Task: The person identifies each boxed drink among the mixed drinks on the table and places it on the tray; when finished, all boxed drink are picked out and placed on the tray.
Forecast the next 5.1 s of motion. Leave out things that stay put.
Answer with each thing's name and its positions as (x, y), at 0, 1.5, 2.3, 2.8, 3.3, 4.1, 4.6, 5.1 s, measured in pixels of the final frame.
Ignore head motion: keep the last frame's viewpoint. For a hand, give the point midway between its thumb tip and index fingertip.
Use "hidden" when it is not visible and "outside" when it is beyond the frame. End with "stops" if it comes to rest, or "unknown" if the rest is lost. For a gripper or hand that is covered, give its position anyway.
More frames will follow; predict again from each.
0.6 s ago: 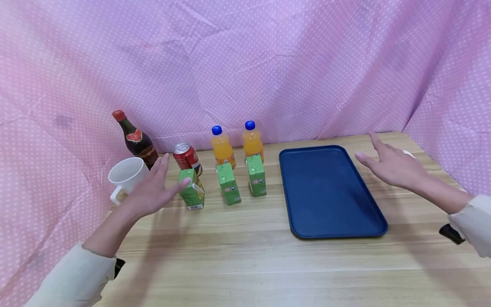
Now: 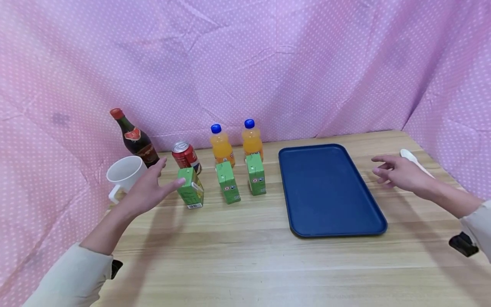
green juice carton: (191, 188) (191, 188) (189, 186) (186, 163) (212, 144) (272, 128) (300, 133) (304, 146)
left hand: (170, 169) (182, 183) (178, 180) (175, 157) (203, 134) (271, 117) (301, 124) (304, 138)
right hand: (374, 165) (370, 188) stops

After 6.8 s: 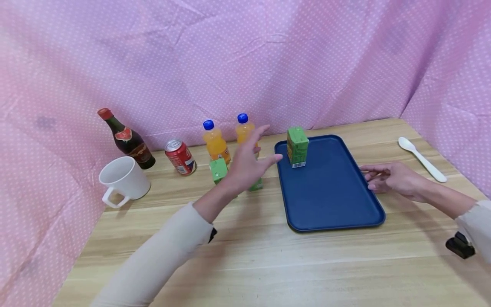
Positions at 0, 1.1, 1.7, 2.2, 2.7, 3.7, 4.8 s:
green juice carton: (219, 171) (224, 179) (221, 177) (214, 156) (233, 136) (322, 121) (334, 145)
left hand: (275, 139) (221, 172) (217, 168) (209, 145) (231, 122) (329, 106) (339, 134)

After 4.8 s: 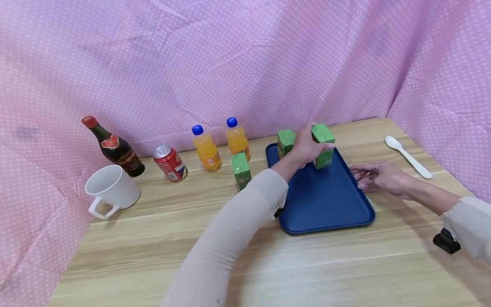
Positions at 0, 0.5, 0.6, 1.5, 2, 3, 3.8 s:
green juice carton: (241, 171) (241, 171) (241, 171) (241, 171) (241, 171) (243, 174) (259, 173)
left hand: (328, 135) (328, 140) (328, 139) (247, 133) (232, 165) (237, 167) (254, 166)

